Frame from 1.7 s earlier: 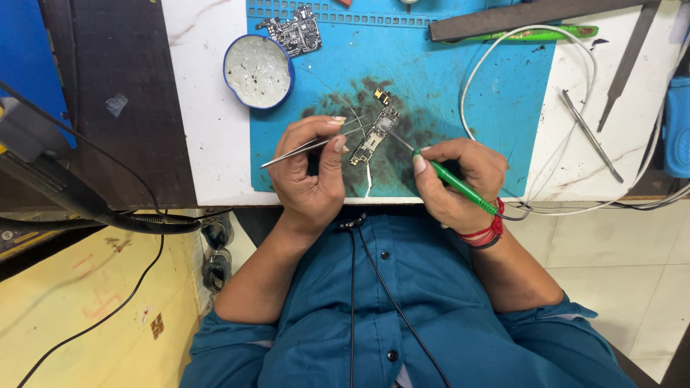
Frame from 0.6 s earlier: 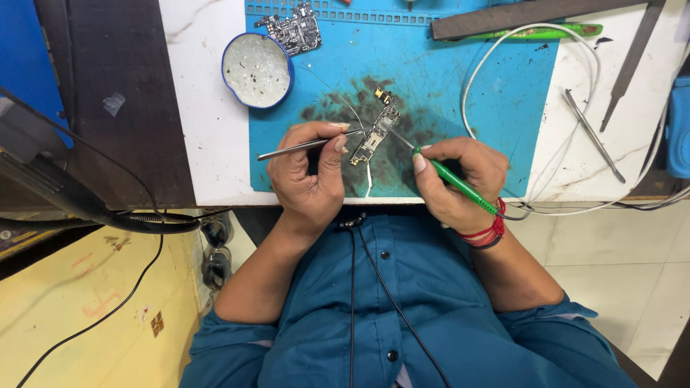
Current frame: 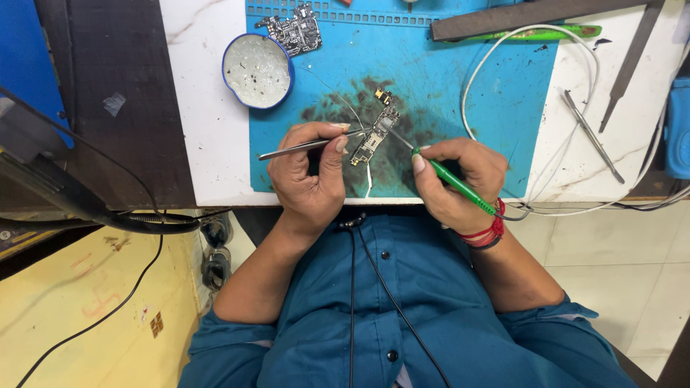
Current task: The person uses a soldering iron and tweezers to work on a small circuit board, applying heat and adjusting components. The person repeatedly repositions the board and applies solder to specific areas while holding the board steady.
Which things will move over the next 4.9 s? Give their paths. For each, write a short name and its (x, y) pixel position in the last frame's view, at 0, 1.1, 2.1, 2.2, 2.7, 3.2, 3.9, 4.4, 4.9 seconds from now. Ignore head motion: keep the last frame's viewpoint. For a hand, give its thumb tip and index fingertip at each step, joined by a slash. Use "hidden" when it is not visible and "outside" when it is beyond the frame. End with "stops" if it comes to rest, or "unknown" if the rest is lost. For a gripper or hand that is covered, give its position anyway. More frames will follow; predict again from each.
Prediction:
green soldering iron: (450, 179) (450, 179) (448, 177) (447, 177) (447, 178) (453, 176) (408, 155) (433, 134) (447, 175)
metal tweezers: (309, 145) (308, 147) (308, 149) (308, 149) (308, 149) (293, 163) (279, 155) (297, 147) (310, 138)
left hand: (342, 135)/(338, 128) (342, 136)/(335, 128) (340, 137)/(334, 129) (341, 139)/(335, 131) (341, 139)/(334, 131) (324, 147)/(314, 137) (317, 145)/(308, 128) (337, 137)/(327, 124) (351, 130)/(344, 122)
right hand: (420, 154)/(428, 153) (420, 153)/(429, 150) (419, 154)/(426, 150) (418, 154)/(426, 150) (418, 155)/(425, 151) (425, 155)/(433, 149) (403, 158)/(389, 127) (405, 139)/(422, 95) (421, 156)/(430, 150)

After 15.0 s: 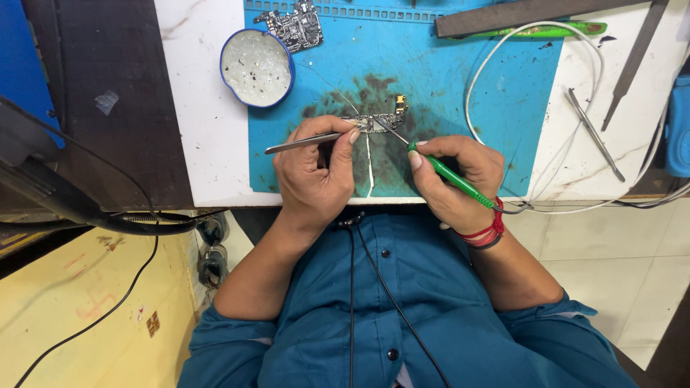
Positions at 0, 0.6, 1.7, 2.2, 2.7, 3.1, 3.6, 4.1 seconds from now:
green soldering iron: (444, 172) (445, 172) (446, 173) (444, 177) (443, 177) (442, 176) (445, 166) (439, 47)
left hand: (353, 130)/(347, 124) (353, 129)/(348, 123) (353, 129)/(347, 123) (350, 127)/(344, 123) (350, 128)/(346, 123) (351, 127)/(346, 123) (343, 124)/(333, 115) (342, 134)/(330, 122)

